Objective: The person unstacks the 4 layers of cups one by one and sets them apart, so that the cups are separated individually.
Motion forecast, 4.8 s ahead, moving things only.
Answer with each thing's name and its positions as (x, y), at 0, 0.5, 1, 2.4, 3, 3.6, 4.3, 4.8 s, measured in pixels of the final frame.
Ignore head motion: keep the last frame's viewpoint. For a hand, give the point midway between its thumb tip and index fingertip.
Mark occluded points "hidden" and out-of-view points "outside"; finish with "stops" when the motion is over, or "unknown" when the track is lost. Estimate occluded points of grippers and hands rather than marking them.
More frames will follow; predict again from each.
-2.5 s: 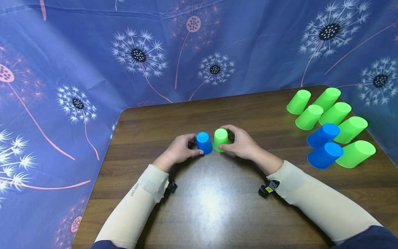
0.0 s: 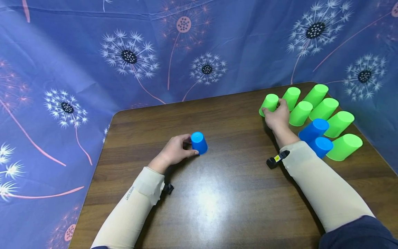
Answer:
blue plastic cup: (199, 143) (199, 143) (199, 143) (219, 121) (240, 113) (250, 110) (253, 109) (254, 109)
left hand: (200, 147) (200, 147) (200, 147) (220, 125) (241, 115) (252, 113) (255, 113) (256, 112)

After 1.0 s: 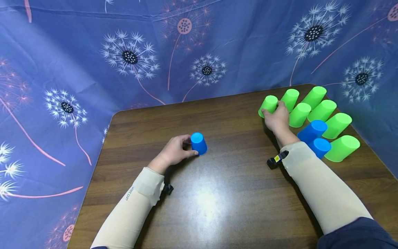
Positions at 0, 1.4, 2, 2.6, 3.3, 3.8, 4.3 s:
blue plastic cup: (198, 144) (219, 122) (240, 114) (249, 111) (252, 111) stops
left hand: (200, 148) (220, 125) (241, 116) (251, 114) (255, 114) stops

